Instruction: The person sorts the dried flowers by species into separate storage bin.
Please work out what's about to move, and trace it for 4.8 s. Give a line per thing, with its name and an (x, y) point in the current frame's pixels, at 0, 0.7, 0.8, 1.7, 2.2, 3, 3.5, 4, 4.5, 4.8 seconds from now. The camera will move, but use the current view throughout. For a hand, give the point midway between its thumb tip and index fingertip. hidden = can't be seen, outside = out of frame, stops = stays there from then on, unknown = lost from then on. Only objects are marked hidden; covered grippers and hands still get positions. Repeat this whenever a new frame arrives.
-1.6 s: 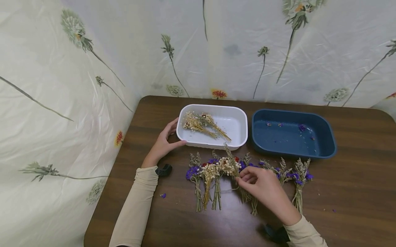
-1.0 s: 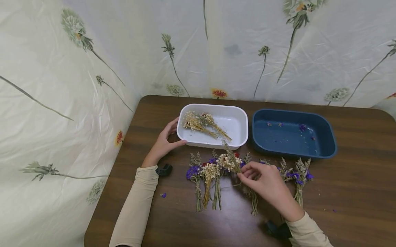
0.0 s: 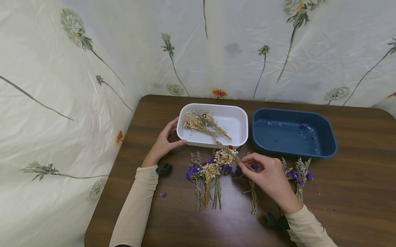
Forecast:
cream dried flower bunch: (234, 158) (235, 141) (236, 137) (231, 120) (228, 112) (219, 108) (215, 109) (215, 112) (218, 118) (219, 119)
right hand: (247, 163) (248, 145) (248, 142) (243, 123) (240, 116) (230, 111) (225, 110) (226, 115) (228, 121) (229, 123)

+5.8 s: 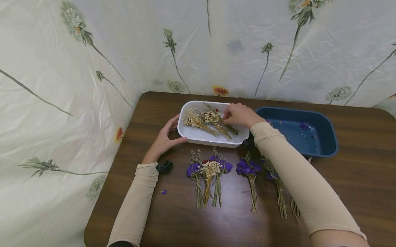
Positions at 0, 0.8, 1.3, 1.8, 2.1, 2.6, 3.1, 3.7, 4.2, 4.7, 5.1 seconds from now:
right hand: (230, 123) (230, 123) (229, 120) (229, 118) (229, 115) (226, 116) (225, 122) (223, 136) (224, 141) (222, 157) (221, 168)

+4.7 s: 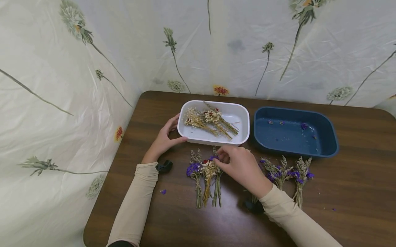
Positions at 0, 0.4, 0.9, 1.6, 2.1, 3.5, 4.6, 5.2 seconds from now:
cream dried flower bunch: (209, 177) (209, 177) (209, 177) (209, 177) (209, 176) (209, 173) (213, 168) (215, 163)
right hand: (222, 157) (221, 168) (217, 180) (216, 184) (216, 184) (221, 176) (224, 172) (228, 166)

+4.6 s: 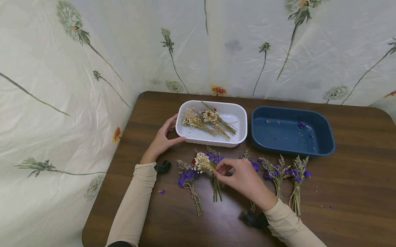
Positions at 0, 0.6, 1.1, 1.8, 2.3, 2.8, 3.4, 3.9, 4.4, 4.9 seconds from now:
cream dried flower bunch: (211, 168) (214, 162) (218, 151) (220, 135) (214, 128) (207, 127) (201, 126) (202, 129) stops
right hand: (222, 171) (226, 165) (230, 155) (232, 139) (226, 131) (219, 128) (213, 127) (217, 129) (217, 131) (217, 132)

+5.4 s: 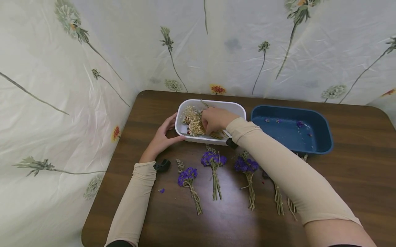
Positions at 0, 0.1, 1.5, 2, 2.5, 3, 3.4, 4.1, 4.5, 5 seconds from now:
left hand: (189, 124) (188, 124) (181, 119) (186, 133) (191, 160) (200, 187) (201, 185) (197, 183) (192, 183) (192, 184)
right hand: (216, 131) (216, 131) (243, 114) (284, 112) (323, 123) (331, 134) stops

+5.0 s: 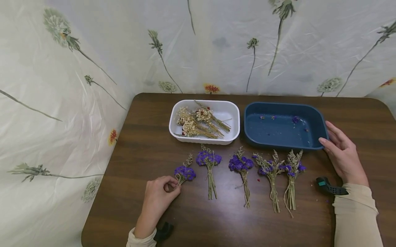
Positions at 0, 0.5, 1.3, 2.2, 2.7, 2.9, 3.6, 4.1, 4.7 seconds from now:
purple dried flower bunch: (181, 179) (181, 179) (183, 178) (186, 169) (188, 165) (189, 164) (194, 159) (199, 153) (209, 150)
left hand: (188, 183) (188, 184) (191, 183) (193, 175) (195, 171) (196, 170) (201, 164) (205, 159) (214, 154)

